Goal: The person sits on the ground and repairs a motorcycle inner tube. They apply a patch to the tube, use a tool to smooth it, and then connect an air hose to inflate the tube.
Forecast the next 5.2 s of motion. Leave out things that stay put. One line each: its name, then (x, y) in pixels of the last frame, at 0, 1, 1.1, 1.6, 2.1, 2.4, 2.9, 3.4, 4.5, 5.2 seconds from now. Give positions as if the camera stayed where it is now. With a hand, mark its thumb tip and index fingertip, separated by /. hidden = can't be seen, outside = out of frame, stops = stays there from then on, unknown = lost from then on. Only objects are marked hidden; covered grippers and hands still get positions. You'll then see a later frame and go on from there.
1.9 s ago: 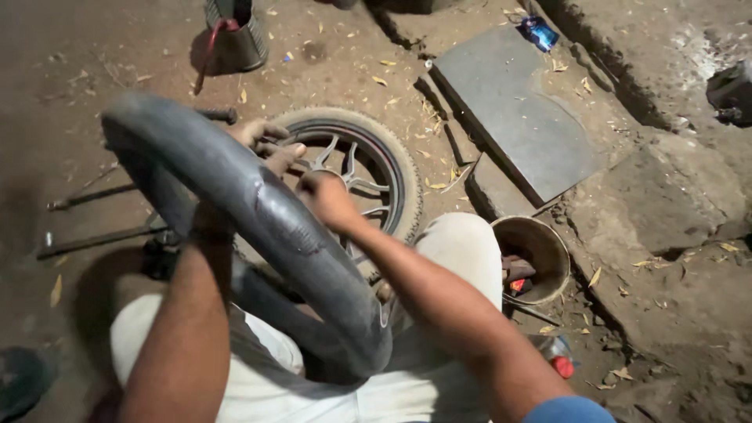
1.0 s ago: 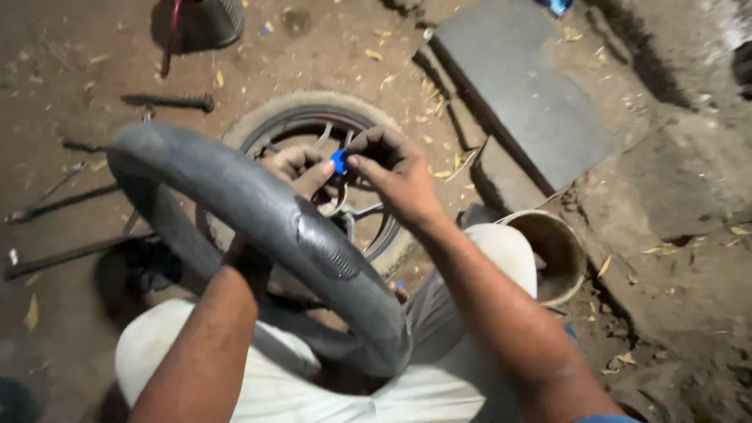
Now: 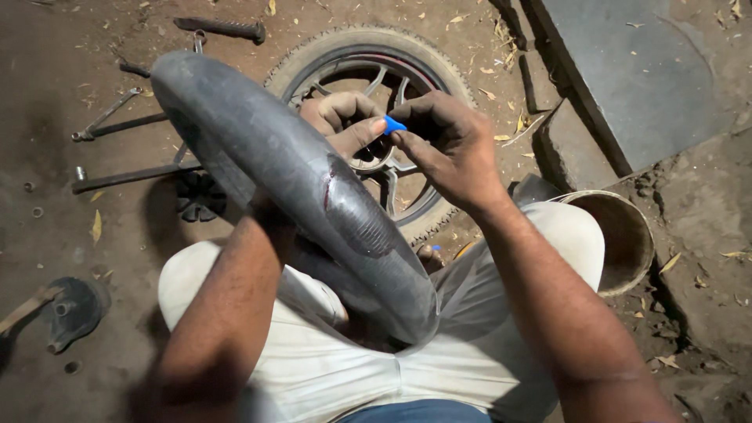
small round tube patch: (394, 126) (378, 136) (377, 136) (382, 126) (382, 130) (384, 133) (385, 137) (388, 125) (388, 135) (384, 139)
blue patch backing film: (392, 126) (378, 136) (377, 136) (382, 126) (382, 130) (384, 133) (385, 137) (388, 125) (388, 135) (384, 139)
left hand: (383, 125)/(384, 129) (369, 132)/(373, 133) (370, 131)/(371, 130) (374, 135)/(376, 128) (376, 140)/(370, 128) (376, 140)/(371, 130) (377, 140)/(374, 133) (379, 133)/(380, 130) (377, 136)/(376, 135) (374, 138)/(375, 129)
right hand: (397, 133)/(397, 115) (384, 141)/(389, 132) (385, 143)/(386, 129) (391, 134)/(391, 114) (384, 136)/(385, 126) (383, 136)/(386, 127) (383, 141)/(387, 136) (390, 135)/(390, 123) (390, 143)/(390, 129) (387, 145)/(391, 138)

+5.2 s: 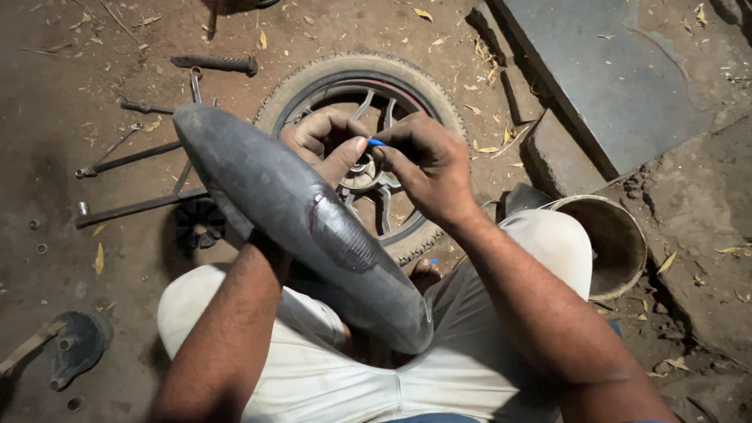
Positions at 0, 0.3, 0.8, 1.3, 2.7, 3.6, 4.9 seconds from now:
small round tube patch: (375, 142) (381, 142) (380, 144) (363, 128) (353, 137) (356, 142) (353, 147)
left hand: (364, 142)/(364, 133) (369, 143)/(367, 136) (374, 149)/(367, 144) (359, 134)/(358, 127) (350, 138)/(352, 136) (355, 140)/(355, 139) (359, 147)/(353, 145)
right hand: (378, 148)/(383, 140) (379, 148)/(382, 131) (388, 139)/(387, 129) (374, 143)/(370, 128) (358, 147)/(356, 135) (360, 148)/(358, 139) (361, 155)/(361, 146)

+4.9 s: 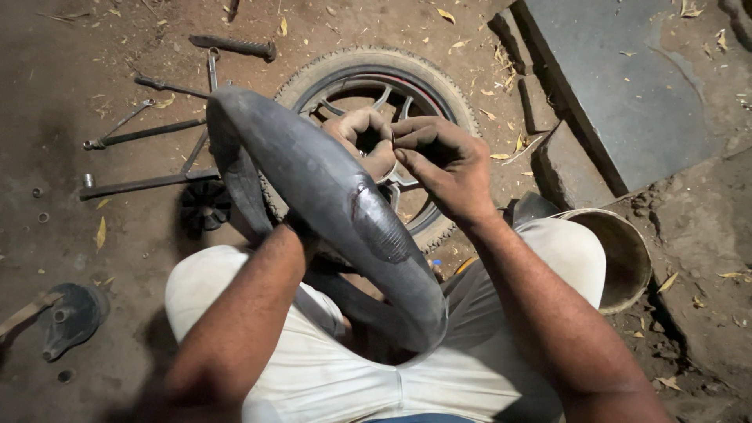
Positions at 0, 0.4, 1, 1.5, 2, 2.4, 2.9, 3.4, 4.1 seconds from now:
grey rubber inner tube: (337, 197) (336, 195) (337, 199) (338, 199) (339, 202) (340, 204) (342, 205) (342, 209) (318, 200)
small round tube patch: (392, 143) (402, 130) (400, 134) (400, 138) (401, 142) (400, 142) (400, 140) (403, 150) (430, 125)
blue patch backing film: hidden hidden hidden hidden hidden hidden hidden (401, 150) (376, 136)
left hand: (399, 143)/(394, 141) (399, 138)/(398, 135) (397, 145)/(398, 140) (398, 147)/(399, 143) (398, 150)/(398, 146) (397, 150)/(397, 148) (414, 146)/(405, 144) (414, 155)/(404, 155) (384, 146)/(379, 141)
right hand: (399, 151)/(401, 143) (405, 147)/(406, 135) (406, 150)/(407, 144) (403, 152)/(405, 144) (404, 155)/(403, 148) (405, 157)/(404, 150) (408, 152)/(406, 141) (408, 153)/(408, 150) (443, 130)/(440, 128)

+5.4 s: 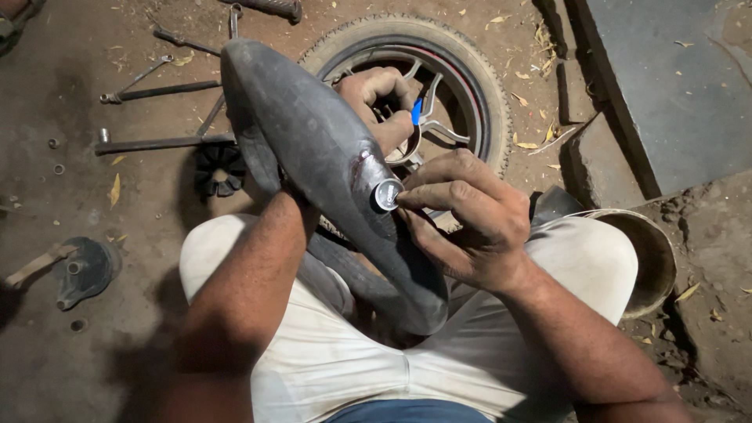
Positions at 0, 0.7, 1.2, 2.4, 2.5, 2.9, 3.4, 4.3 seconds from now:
grey rubber inner tube: (335, 170) (330, 169) (322, 169) (313, 170) (313, 169) (314, 165) (314, 166) (373, 147)
small round tube patch: (388, 194) (378, 197) (360, 201) (337, 182) (336, 184) (347, 181) (347, 182) (381, 115)
left hand: (408, 119)/(407, 117) (405, 115)/(398, 116) (400, 112)/(398, 111) (400, 102)/(387, 105) (401, 102)/(388, 101) (402, 104)/(388, 108) (404, 103)/(389, 104) (314, 139)/(313, 131)
right hand: (408, 208)/(405, 193) (399, 211)/(393, 196) (376, 258)/(369, 206) (353, 244)/(343, 175) (351, 245)/(340, 182) (356, 236)/(351, 180) (359, 220)/(365, 181) (376, 127)/(377, 145)

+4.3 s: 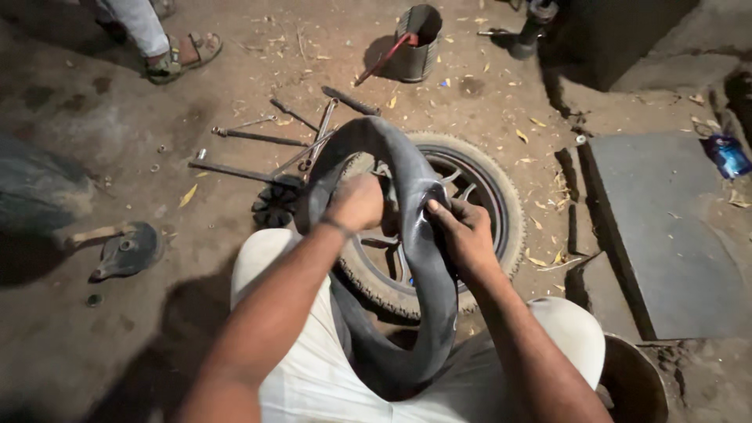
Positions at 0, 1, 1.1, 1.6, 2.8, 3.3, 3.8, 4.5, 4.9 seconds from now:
grey rubber inner tube: (417, 223) (354, 212) (375, 111) (348, 74) hidden (395, 174) (385, 178) (369, 146) (413, 115)
wooden block: hidden hidden hidden hidden (574, 335) (579, 346) (545, 324) (657, 401) (543, 210)
left hand: (369, 208)/(369, 202) (333, 181)/(343, 156) (314, 13)/outside outside unknown
right hand: (430, 205)/(426, 219) (466, 157)/(459, 162) (488, 142)/(483, 144) (516, 129)/(518, 128) (584, 326)/(589, 334) (533, 318)/(534, 304) (534, 355)/(548, 332) outside (551, 258)/(583, 237)

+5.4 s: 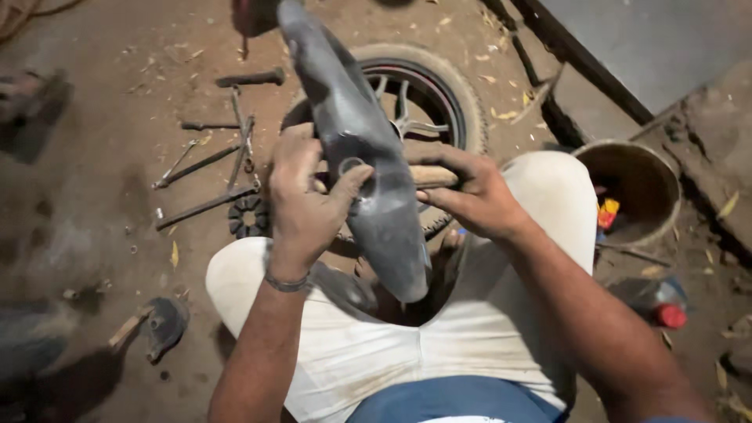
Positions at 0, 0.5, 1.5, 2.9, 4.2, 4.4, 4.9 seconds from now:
grey rubber inner tube: (364, 159) (379, 158) (379, 164) (324, 116) (324, 132) stops
small round tube patch: (351, 169) (363, 167) (358, 181) (311, 72) (312, 94) (311, 94) (313, 100)
wooden block: (405, 177) (401, 174) (383, 172) (298, 77) (309, 82) stops
metal hand tool: hidden hidden hidden (504, 4) (381, 119) (350, 122) (365, 133)
left hand: (371, 167)/(333, 140) (396, 207)/(372, 139) (368, 190)/(358, 158) (298, 94)/(272, 57) (293, 108)/(282, 76) (297, 109)/(280, 75) (289, 112)/(281, 77)
right hand: (423, 194)/(411, 158) (435, 194)/(420, 160) (510, 133)/(505, 122) (509, 80)/(509, 56) (383, 131)/(385, 132) (373, 144)/(383, 140) (376, 136)/(385, 131)

